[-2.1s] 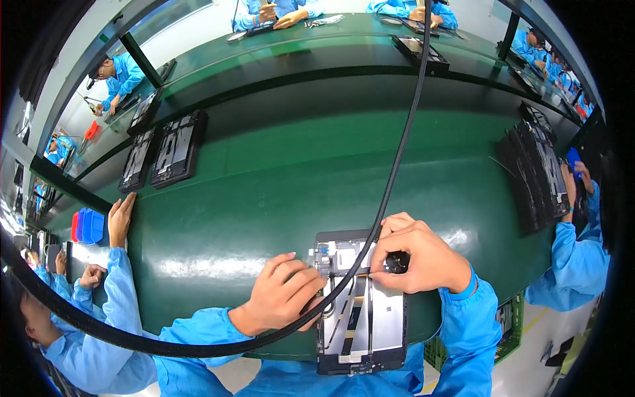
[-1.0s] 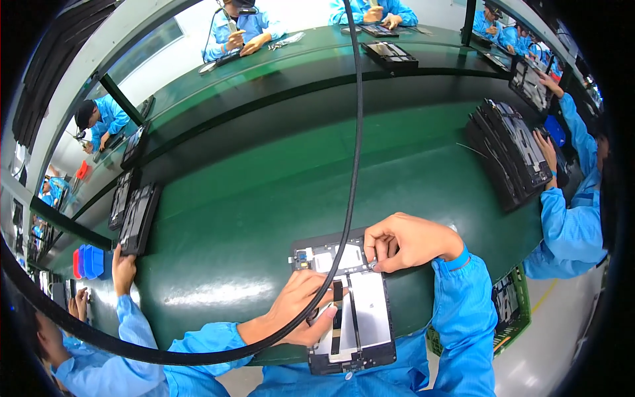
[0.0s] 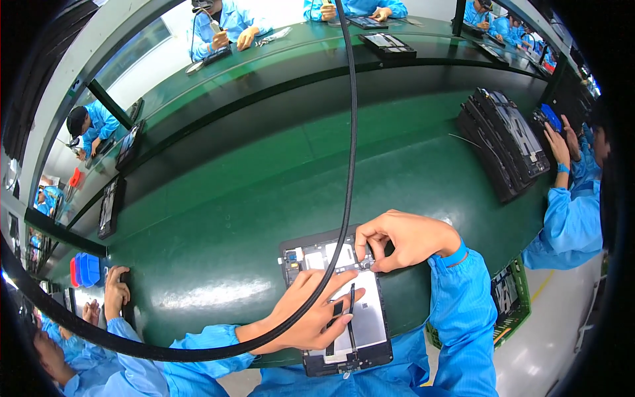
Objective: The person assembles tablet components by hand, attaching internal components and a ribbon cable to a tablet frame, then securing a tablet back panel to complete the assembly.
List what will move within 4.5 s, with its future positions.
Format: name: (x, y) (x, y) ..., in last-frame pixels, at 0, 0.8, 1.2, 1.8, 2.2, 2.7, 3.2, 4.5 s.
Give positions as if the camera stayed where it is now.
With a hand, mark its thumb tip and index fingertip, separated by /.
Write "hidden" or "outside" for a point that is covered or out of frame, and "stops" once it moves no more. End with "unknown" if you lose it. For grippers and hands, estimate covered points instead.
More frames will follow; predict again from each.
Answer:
left hand: (341, 320)/(362, 293) (352, 315)/(357, 296) (351, 313)/(349, 298) (349, 312)/(347, 297) (349, 313)/(346, 297) (356, 309)/(346, 297) (303, 316)/(310, 300) (293, 298)/(294, 290)
right hand: (377, 270)/(364, 259) (377, 272)/(362, 261) (359, 260)/(349, 245) (350, 263)/(347, 254) (360, 264)/(334, 233) (369, 272)/(330, 232) (373, 271)/(339, 232) (355, 266)/(350, 250)

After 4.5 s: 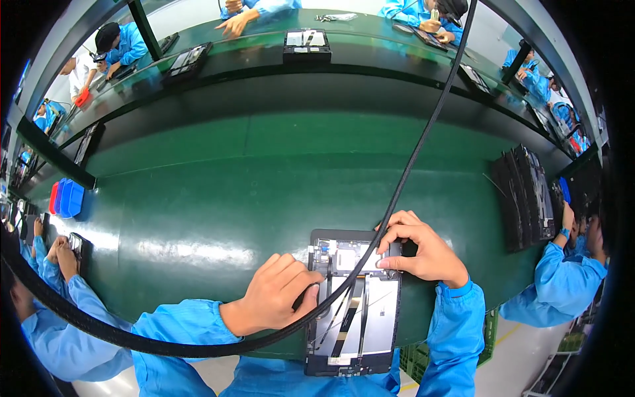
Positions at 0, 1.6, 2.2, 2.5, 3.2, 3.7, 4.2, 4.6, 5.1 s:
open tablet frame with ribbon cables: (354, 302) (350, 299) (338, 302) (329, 308) (326, 308) (325, 309) (327, 309) (333, 312) (335, 306)
left hand: (313, 288)/(318, 279) (311, 286)/(318, 280) (302, 288)/(308, 281) (295, 287)/(304, 281) (297, 350)/(298, 343) (280, 327)/(294, 319) (280, 321)/(296, 311) (291, 322)/(292, 316) (289, 314)/(290, 312)
right hand: (380, 269)/(380, 252) (384, 261)/(383, 256) (374, 254)/(376, 253) (367, 260)/(370, 245) (329, 323)/(321, 320) (337, 290)/(324, 283) (338, 281)/(327, 269) (310, 268)/(308, 262) (309, 268)/(309, 262)

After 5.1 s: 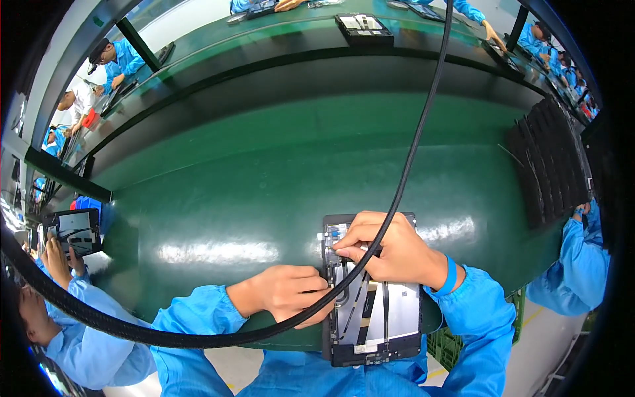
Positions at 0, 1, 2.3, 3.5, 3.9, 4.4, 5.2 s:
open tablet frame with ribbon cables: (372, 289) (371, 291) (374, 296) (253, 109) (106, 265) stops
open tablet frame with ribbon cables: (575, 151) (575, 151) (575, 151) (583, 140) (414, 177) (355, 268) (362, 299)
left hand: (324, 303)/(325, 300) (317, 279)/(326, 268) (311, 275)/(328, 264) (282, 175)/(289, 163) (331, 226)/(332, 181) (324, 214)/(338, 170) (323, 276)/(353, 218)
right hand: (342, 253)/(340, 247) (342, 257)/(336, 249) (350, 242)/(339, 217) unknown

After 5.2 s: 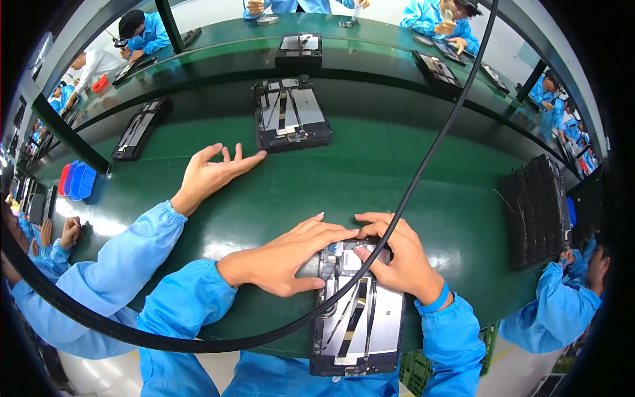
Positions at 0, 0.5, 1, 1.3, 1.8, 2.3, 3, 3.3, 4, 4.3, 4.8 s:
left hand: (317, 284)/(356, 233) (315, 276)/(364, 236) (309, 280)/(334, 263) (303, 291)/(320, 279) (299, 294)/(325, 279) (304, 290)/(318, 277) (314, 288)/(336, 281) (320, 308)/(345, 304) (349, 315)/(376, 295) (352, 317)/(376, 296) (354, 318)/(371, 300)
right hand: (361, 249)/(362, 234) (364, 260)/(371, 257) (368, 277)/(377, 275) (367, 286)/(375, 282) (369, 290)/(375, 284) (363, 290)/(373, 286) (382, 272)/(390, 268) (390, 271)/(395, 268) (396, 277)/(407, 272) stops

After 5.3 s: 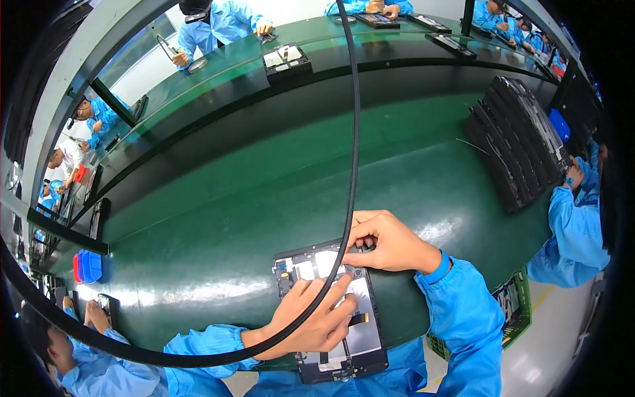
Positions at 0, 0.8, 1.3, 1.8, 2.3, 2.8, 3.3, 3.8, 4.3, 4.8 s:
left hand: (340, 319)/(348, 301) (344, 319)/(348, 299) (339, 319)/(342, 298) (340, 319)/(346, 300) (339, 320)/(347, 298) (341, 320)/(346, 299) (346, 318)/(348, 296) (291, 357)/(293, 350) (295, 358)/(296, 352) (285, 343)/(289, 331)
right hand: (343, 261)/(342, 255) (334, 267)/(334, 259) (339, 261)/(341, 255) (341, 259)/(342, 253) (334, 264)/(334, 258) (360, 278)/(320, 245) (364, 278)/(329, 248) (338, 333)/(325, 324) (326, 317)/(311, 319) (316, 300)/(301, 298)

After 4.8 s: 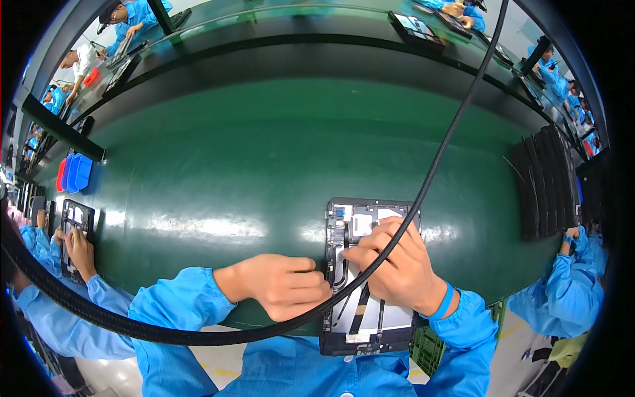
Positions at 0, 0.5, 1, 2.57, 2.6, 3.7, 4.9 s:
open tablet frame with ribbon cables: (372, 277) (371, 276) (371, 278) (362, 279) (363, 279) (310, 102) (269, 81)
open tablet frame with ribbon cables: (566, 176) (566, 176) (566, 176) (566, 176) (566, 176) (560, 174) (386, 223)
left hand: (309, 303)/(318, 290) (308, 296)/(323, 285) (307, 296)/(317, 286) (310, 261)/(324, 249) (310, 260)/(324, 248) (304, 148)/(319, 120) (331, 190)/(342, 161)
right hand: (360, 260)/(351, 254) (363, 257)/(356, 249) (340, 241)/(338, 237) (342, 242)/(331, 225) (342, 242)/(330, 224) (551, 209)/(571, 193) (376, 290)/(438, 235)

